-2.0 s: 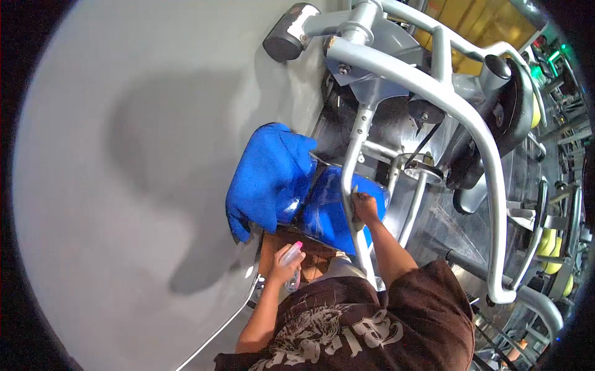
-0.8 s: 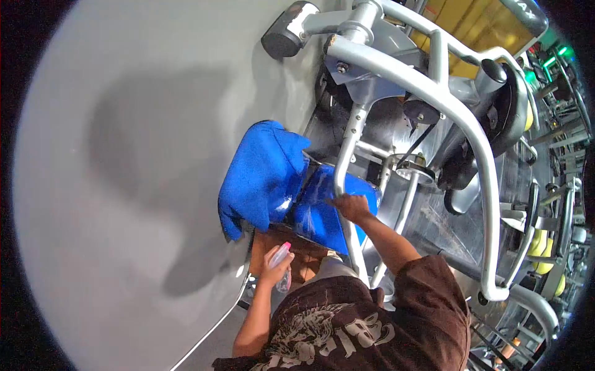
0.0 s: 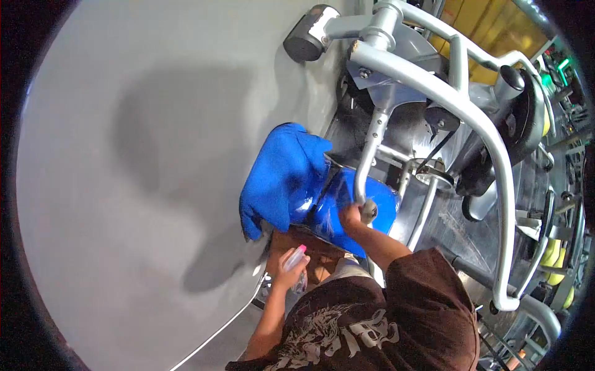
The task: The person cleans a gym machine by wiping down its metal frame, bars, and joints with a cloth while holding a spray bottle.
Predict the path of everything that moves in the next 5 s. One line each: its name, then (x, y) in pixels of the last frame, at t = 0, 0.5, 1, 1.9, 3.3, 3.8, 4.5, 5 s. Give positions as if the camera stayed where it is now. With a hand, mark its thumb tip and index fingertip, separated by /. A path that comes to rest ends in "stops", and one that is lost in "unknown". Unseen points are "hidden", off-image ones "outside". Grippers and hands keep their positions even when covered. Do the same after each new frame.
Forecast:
clear spray bottle with pink nozzle: (297, 265) (296, 266) (304, 263) (319, 252) (294, 267) (304, 262) (299, 260) (305, 262)
small gray-brown scrubbing cloth: (368, 211) (352, 186) (358, 203) (375, 228) (375, 179) (357, 198) (358, 209) (366, 205)
left hand: (307, 258)/(304, 258) (306, 259)/(304, 258) (317, 255)/(314, 256) (333, 242)/(329, 244) (302, 254)/(298, 257) (313, 253)/(310, 255) (309, 251)/(306, 254) (315, 253)/(311, 254)
right hand: (346, 217)/(349, 213) (353, 193)/(351, 190) (361, 209)/(359, 203) (371, 213)/(371, 214) (352, 182)/(353, 182) (341, 205)/(343, 202) (360, 211)/(351, 207) (366, 199)/(365, 194)

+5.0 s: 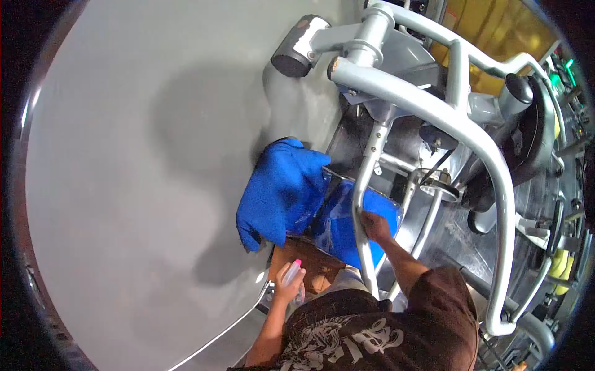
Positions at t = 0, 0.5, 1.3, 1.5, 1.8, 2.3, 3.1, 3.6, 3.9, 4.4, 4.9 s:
clear spray bottle with pink nozzle: (294, 279) (296, 281) (292, 282) (293, 280) (294, 278) (311, 256) (321, 241) (311, 250) (300, 263) (299, 266) (287, 269)
small gray-brown scrubbing cloth: (362, 223) (366, 198) (364, 211) (375, 234) (371, 202) (381, 238) (382, 254) (383, 178) (363, 167) (366, 162) (374, 166)
left hand: (304, 271)/(301, 272) (307, 272)/(303, 273) (303, 273)/(299, 273) (303, 271)/(300, 271) (303, 268)/(300, 270) (322, 248)/(318, 248) (334, 231)/(329, 235) (323, 241)/(319, 244) (311, 253)/(307, 256) (309, 257)/(305, 258) (293, 260)/(287, 258)
right hand: (362, 216)/(360, 211) (366, 186)/(368, 188) (365, 195)/(366, 198) (366, 217)/(369, 221) (372, 186)/(372, 188) (373, 226)/(374, 229) (374, 238)/(374, 244) (382, 170)/(385, 166) (365, 172)/(364, 166) (361, 168)/(365, 166) (350, 172)/(354, 169)

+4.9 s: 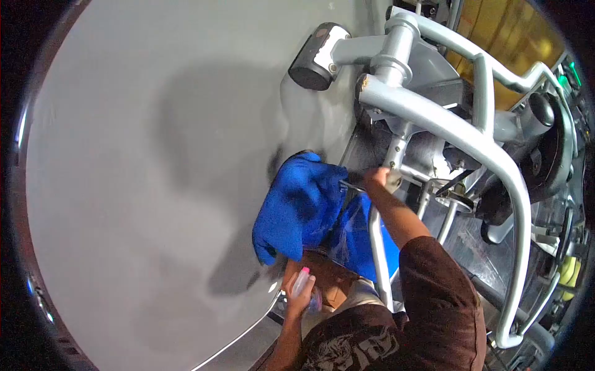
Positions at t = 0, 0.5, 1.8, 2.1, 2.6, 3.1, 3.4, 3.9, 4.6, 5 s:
clear spray bottle with pink nozzle: (305, 288) (307, 285) (325, 275) (323, 278) (328, 272) (323, 272) (317, 282) (317, 282) (322, 266) (337, 246)
small gray-brown scrubbing cloth: (392, 180) (380, 225) (380, 219) (390, 197) (389, 203) (385, 237) (388, 202) (385, 233) (382, 234) (382, 211)
left hand: (312, 279)/(305, 276) (314, 276)/(312, 276) (334, 266)/(332, 266) (333, 268)/(330, 269) (337, 263)/(335, 264) (332, 262)/(330, 263) (328, 272)/(325, 273) (326, 273)/(323, 273) (333, 256)/(331, 256) (352, 234)/(347, 237)
right hand: (368, 186)/(371, 183) (360, 226)/(363, 224) (384, 213)/(386, 205) (394, 184)/(393, 186) (395, 190)/(391, 193) (387, 221)/(383, 225) (396, 188)/(392, 191) (389, 215)/(385, 217) (382, 221)/(382, 223) (384, 201)/(384, 202)

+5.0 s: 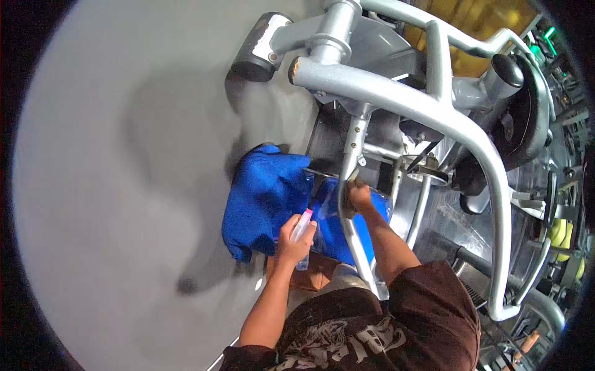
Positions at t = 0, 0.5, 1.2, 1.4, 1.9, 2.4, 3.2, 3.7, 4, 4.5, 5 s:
clear spray bottle with pink nozzle: (301, 237) (311, 236) (302, 256) (303, 259) (302, 279) (305, 279) (290, 283) (291, 277) (285, 275) (286, 271) (304, 239)
small gray-brown scrubbing cloth: (350, 195) (364, 201) (372, 185) (369, 158) (338, 205) (343, 178) (340, 196) (342, 187) (341, 184) (347, 206) (352, 215)
left hand: (315, 223)/(310, 227) (325, 223)/(321, 226) (316, 244)/(313, 246) (315, 247)/(312, 249) (314, 268)/(310, 272) (318, 269)/(313, 273) (299, 272)/(297, 275) (298, 265)/(296, 266) (293, 262)/(291, 264) (294, 258)/(291, 260) (317, 225)/(313, 228)
right hand: (350, 184)/(351, 185) (364, 187)/(362, 186) (373, 178)/(373, 173) (370, 151)/(370, 146) (340, 206)/(334, 200) (342, 186)/(344, 185) (334, 207)/(338, 205) (341, 191)/(338, 187) (347, 189)/(345, 186) (350, 201)/(349, 193) (348, 201)/(349, 202)

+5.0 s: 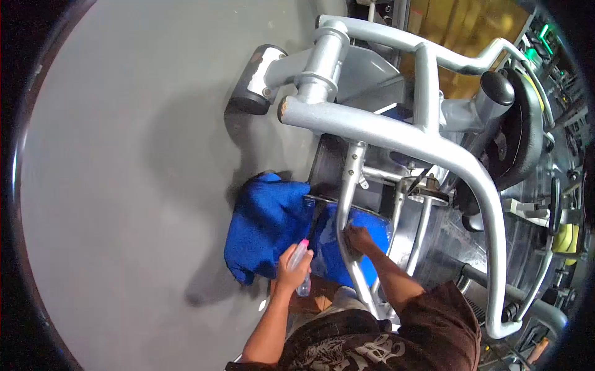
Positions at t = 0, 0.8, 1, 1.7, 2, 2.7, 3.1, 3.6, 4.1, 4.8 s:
clear spray bottle with pink nozzle: (299, 265) (305, 238) (300, 243) (296, 268) (291, 271) (290, 276) (287, 281) (292, 281) (299, 281) (296, 278)
small gray-brown scrubbing cloth: (351, 240) (365, 234) (367, 194) (351, 166) (347, 186) (344, 169) (343, 187) (346, 186) (344, 197) (359, 189)
left hand: (312, 252)/(308, 254) (320, 226)/(315, 228) (312, 231)/(308, 235) (306, 257)/(303, 258) (301, 260)/(298, 262) (301, 265)/(298, 266) (297, 270)/(294, 273) (302, 270)/(300, 271) stops
right hand: (347, 226)/(348, 227) (363, 221)/(362, 219) (366, 188)/(366, 184) (354, 173)/(353, 167) (345, 188)/(348, 189) (338, 173)/(342, 174) (337, 194)/(341, 194) (352, 192)/(349, 178) (347, 199)/(347, 187) (363, 181)/(367, 176)

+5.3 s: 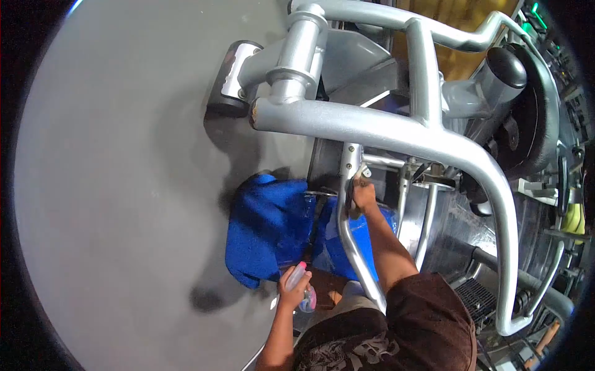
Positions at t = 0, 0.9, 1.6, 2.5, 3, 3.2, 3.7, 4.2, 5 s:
clear spray bottle with pink nozzle: (300, 285) (303, 285) (303, 289) (287, 301) (286, 299) (288, 297) (292, 283) (312, 248) (301, 268)
small gray-brown scrubbing cloth: (356, 190) (359, 163) (352, 166) (342, 161) (345, 156) (354, 174) (348, 190) (380, 240) (358, 158)
left hand: (310, 273)/(306, 274) (311, 274)/(309, 275) (310, 279)/(308, 280) (292, 291)/(292, 292) (291, 288)/(291, 288) (292, 286)/(292, 286) (301, 269)/(299, 271) (324, 234)/(320, 236) (311, 256)/(308, 259)
right hand: (356, 175)/(357, 177) (362, 159)/(365, 152) (355, 170)/(352, 161) (338, 164)/(342, 165) (349, 160)/(354, 159) (355, 175)/(355, 167) (346, 191)/(348, 177) (379, 229)/(378, 221) (360, 150)/(362, 145)

